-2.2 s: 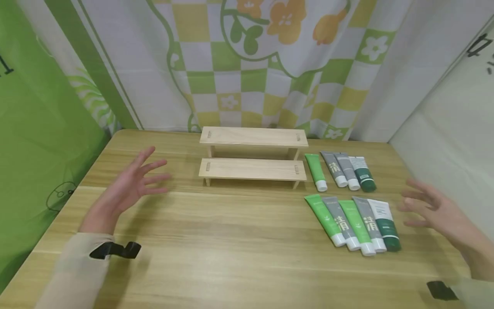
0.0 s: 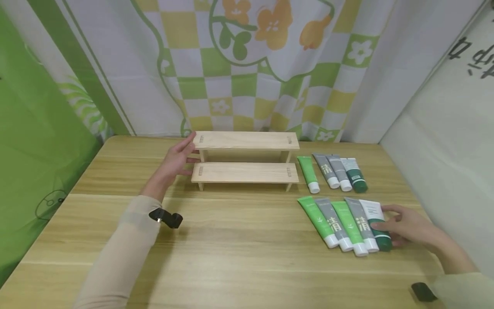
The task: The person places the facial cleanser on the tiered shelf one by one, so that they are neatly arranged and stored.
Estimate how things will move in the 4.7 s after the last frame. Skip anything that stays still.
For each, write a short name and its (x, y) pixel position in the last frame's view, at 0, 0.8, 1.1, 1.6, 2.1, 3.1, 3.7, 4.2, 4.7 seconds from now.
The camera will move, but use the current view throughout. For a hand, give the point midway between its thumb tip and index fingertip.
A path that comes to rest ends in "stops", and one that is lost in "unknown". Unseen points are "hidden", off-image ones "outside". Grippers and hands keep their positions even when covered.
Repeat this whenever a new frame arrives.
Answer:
white and dark green cleanser tube: (377, 226) (380, 218) (375, 207) (349, 188) (322, 172) (278, 152) (259, 146) (241, 136) (227, 121)
right hand: (379, 215) (382, 207) (373, 198) (350, 180) (325, 164) (282, 145) (263, 140) (246, 131) (231, 118)

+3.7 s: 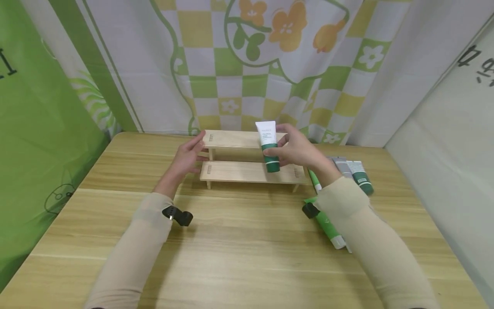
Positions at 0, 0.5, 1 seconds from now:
white and dark green cleanser tube: (269, 146) (252, 136) (238, 121)
right hand: (273, 141) (256, 132) (242, 118)

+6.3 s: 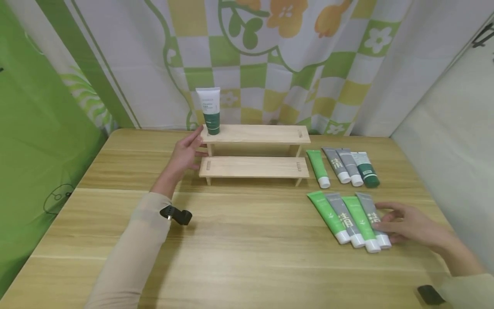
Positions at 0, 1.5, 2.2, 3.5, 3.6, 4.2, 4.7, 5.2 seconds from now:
gray cleanser tube: (373, 221) (381, 212) (352, 184) (266, 120) (262, 117) (239, 108) (235, 107) (233, 107)
right hand: (377, 214) (381, 210) (354, 179) (269, 117) (265, 115) (243, 105) (238, 107) (236, 108)

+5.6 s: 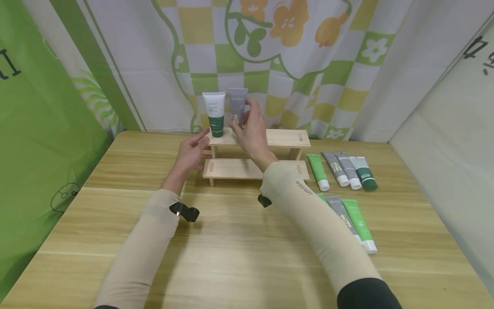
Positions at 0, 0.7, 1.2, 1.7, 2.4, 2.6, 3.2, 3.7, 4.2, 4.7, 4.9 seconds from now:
light green cleanser tube: (360, 225) (360, 225) (360, 225) (360, 225) (360, 225) (360, 225) (358, 217) stops
right hand: (241, 112) (245, 121) (272, 135) (315, 160) (361, 209) (366, 213) (362, 217) (361, 217) stops

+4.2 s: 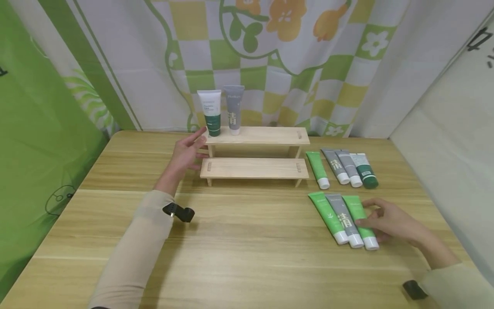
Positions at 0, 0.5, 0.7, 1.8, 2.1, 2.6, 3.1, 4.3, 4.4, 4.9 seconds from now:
light green cleanser tube: (360, 222) (360, 221) (361, 222) (347, 196) (333, 186) (312, 170) (297, 150) (258, 109) stops
right hand: (362, 212) (361, 212) (361, 212) (347, 186) (333, 177) (314, 162) (300, 144) (263, 105) stops

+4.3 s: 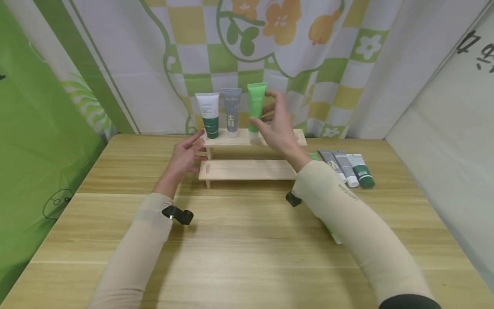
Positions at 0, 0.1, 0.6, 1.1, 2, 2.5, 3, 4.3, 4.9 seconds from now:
right hand: (261, 107) (260, 106) (258, 108) (256, 111) (255, 112) (264, 120) (287, 139) (347, 202) (346, 214)

